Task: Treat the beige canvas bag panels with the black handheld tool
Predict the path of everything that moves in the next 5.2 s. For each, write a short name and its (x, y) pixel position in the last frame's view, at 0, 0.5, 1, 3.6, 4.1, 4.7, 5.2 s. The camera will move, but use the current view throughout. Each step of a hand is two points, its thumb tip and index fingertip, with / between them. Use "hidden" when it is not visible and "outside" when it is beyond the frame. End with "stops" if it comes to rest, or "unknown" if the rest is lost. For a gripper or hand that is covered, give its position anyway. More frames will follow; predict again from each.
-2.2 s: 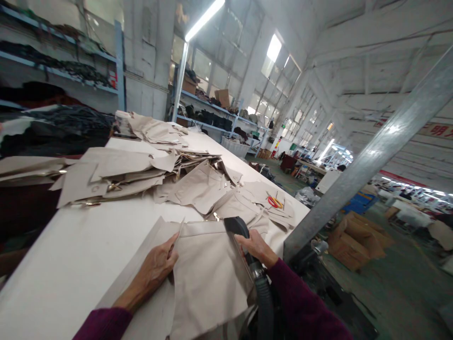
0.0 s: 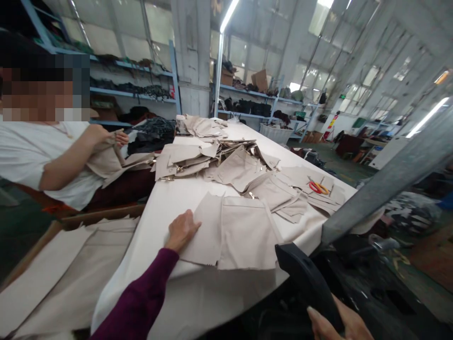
black handheld tool: (298, 275) (313, 314) outside (218, 236) (212, 219) (224, 220) (281, 244)
beige canvas bag panel: (230, 233) (195, 203) (165, 252) (177, 263) (183, 282) (186, 294) (163, 174)
left hand: (199, 222)/(195, 221) (193, 168)/(198, 168) (189, 289)/(203, 281) (183, 219)/(196, 212) (185, 244)/(198, 227) (184, 244)/(195, 226) (163, 133)/(176, 124)

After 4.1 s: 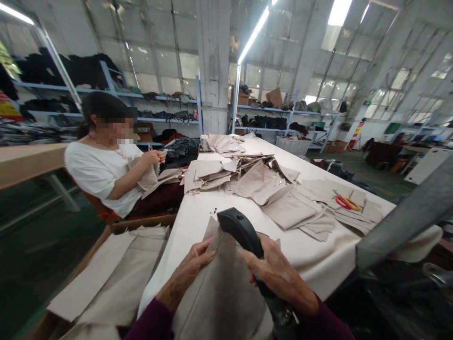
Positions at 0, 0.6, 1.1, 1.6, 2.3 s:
black handheld tool: (241, 230) (252, 231) (310, 260) (327, 286) (291, 251)
beige canvas bag panel: (216, 288) (219, 299) (203, 189) (226, 223) (228, 218)
left hand: (218, 252)/(227, 237) (217, 251)/(224, 236) (205, 158)/(214, 150) (247, 254)/(252, 254) (239, 246)/(243, 245)
right hand: (243, 252)/(245, 252) (252, 251)/(256, 256) (314, 285)/(321, 306) (335, 316)/(342, 337) (292, 270)/(297, 282)

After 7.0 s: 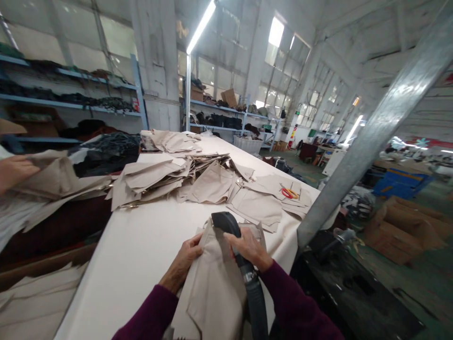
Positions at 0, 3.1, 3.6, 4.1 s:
beige canvas bag panel: (216, 281) (232, 268) (165, 231) (170, 255)
left hand: (205, 253)/(215, 233) (205, 263)/(204, 276) (161, 190)/(165, 202) (202, 282)/(205, 274)

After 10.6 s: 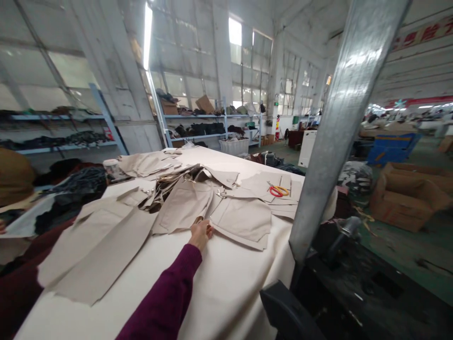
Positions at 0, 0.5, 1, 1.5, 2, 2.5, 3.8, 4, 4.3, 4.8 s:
beige canvas bag panel: hidden (236, 243) (212, 275) outside outside outside (186, 328) outside outside outside

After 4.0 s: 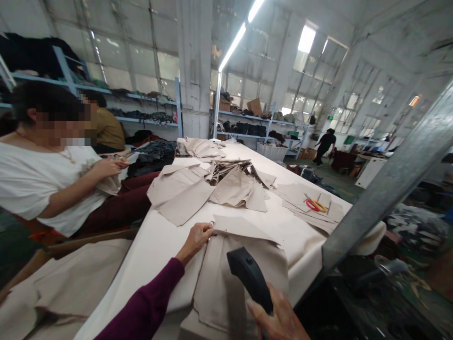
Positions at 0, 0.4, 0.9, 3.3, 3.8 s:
black handheld tool: (249, 276) (227, 269) (236, 284) (229, 305) (217, 299)
beige canvas bag panel: (235, 272) (232, 287) (227, 314) (221, 283) (217, 289)
left hand: (215, 230)/(215, 236) (208, 246)/(204, 255) (199, 258)/(198, 266) (190, 266)/(189, 260) (191, 272)/(190, 255)
right hand: (253, 305)/(255, 291) (227, 292)/(229, 293) (236, 311)/(239, 312) outside/(234, 324) (217, 334)/(222, 327)

